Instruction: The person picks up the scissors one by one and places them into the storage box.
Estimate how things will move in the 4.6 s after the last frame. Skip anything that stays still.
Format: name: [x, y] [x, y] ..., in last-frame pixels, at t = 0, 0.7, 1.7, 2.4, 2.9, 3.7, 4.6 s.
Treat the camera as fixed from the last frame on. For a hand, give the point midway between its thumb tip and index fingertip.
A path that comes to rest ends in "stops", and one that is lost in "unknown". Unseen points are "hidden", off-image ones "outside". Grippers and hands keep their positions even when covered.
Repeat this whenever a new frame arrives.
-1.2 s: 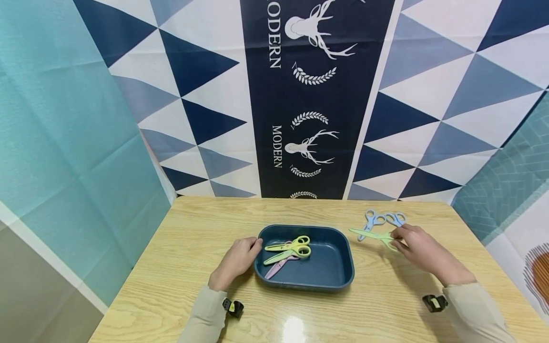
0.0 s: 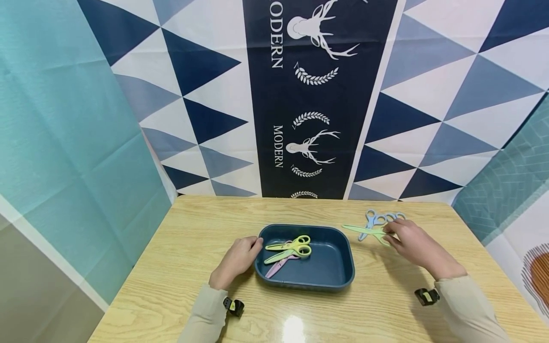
light green scissors: [371, 232] [368, 231] [363, 230] [357, 231] [354, 232] [350, 232] [347, 231]
right hand: [393, 236] [389, 235] [384, 234] [379, 233] [376, 233] [373, 231] [369, 229]

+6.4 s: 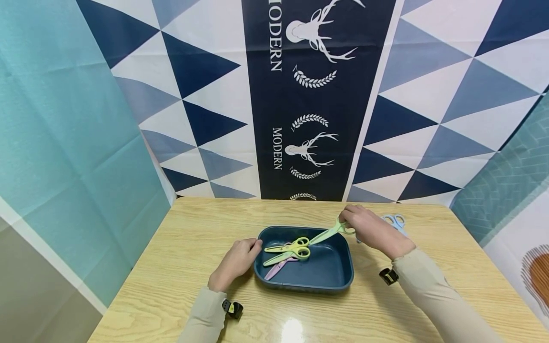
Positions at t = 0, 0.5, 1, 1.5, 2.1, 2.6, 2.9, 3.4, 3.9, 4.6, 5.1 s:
light green scissors: [333, 231] [330, 232] [328, 232] [324, 233] [318, 237] [315, 240] [313, 242] [309, 246] [306, 249] [302, 251] [301, 252]
right hand: [357, 226] [356, 228] [350, 227] [344, 227] [336, 228] [331, 229] [328, 231] [323, 233] [322, 236] [317, 238] [317, 239]

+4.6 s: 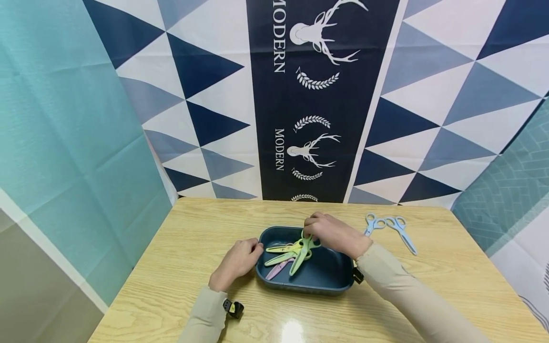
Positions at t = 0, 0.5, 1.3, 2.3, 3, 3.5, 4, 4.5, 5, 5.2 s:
light green scissors: [304, 252] [303, 253] [302, 257] [298, 259] [295, 261] [298, 265] [302, 269] stops
right hand: [319, 239] [318, 240] [316, 244] [311, 249] [309, 253] [314, 254] [314, 255] [315, 250] [316, 244] [314, 239]

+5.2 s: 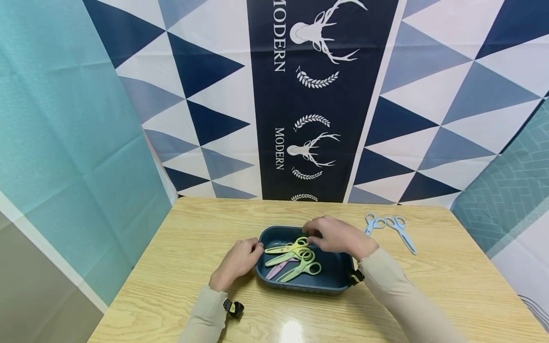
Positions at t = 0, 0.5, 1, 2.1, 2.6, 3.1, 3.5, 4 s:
right hand: [314, 238] [318, 228] [335, 218] [360, 218] [373, 222] [380, 223] [381, 220] [380, 218]

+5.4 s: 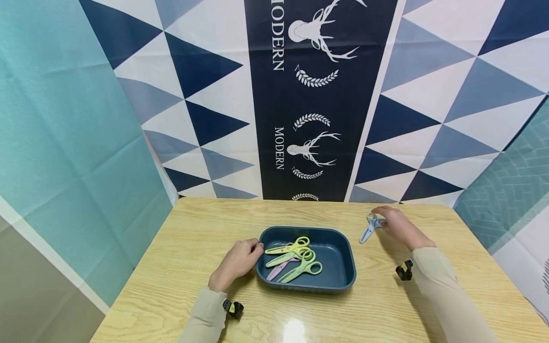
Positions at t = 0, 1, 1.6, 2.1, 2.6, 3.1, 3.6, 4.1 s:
right hand: [385, 218] [381, 223] [382, 224] [383, 223] [386, 227] [387, 232] [383, 233] [382, 235]

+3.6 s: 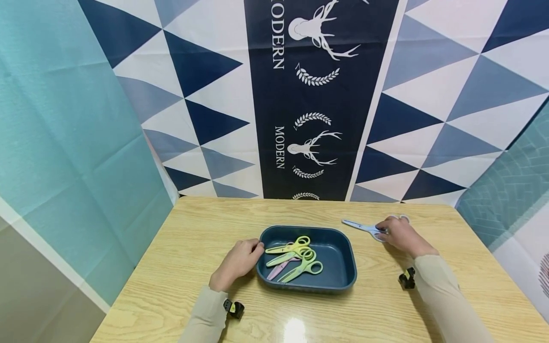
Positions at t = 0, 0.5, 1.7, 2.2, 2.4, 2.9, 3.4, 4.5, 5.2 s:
light blue scissors: [370, 229] [368, 230] [367, 232] [364, 234] [363, 234] [364, 228] [362, 221] [355, 217] [353, 217]
right hand: [385, 233] [383, 235] [381, 237] [378, 238] [378, 238] [379, 232] [379, 225] [372, 220] [370, 221]

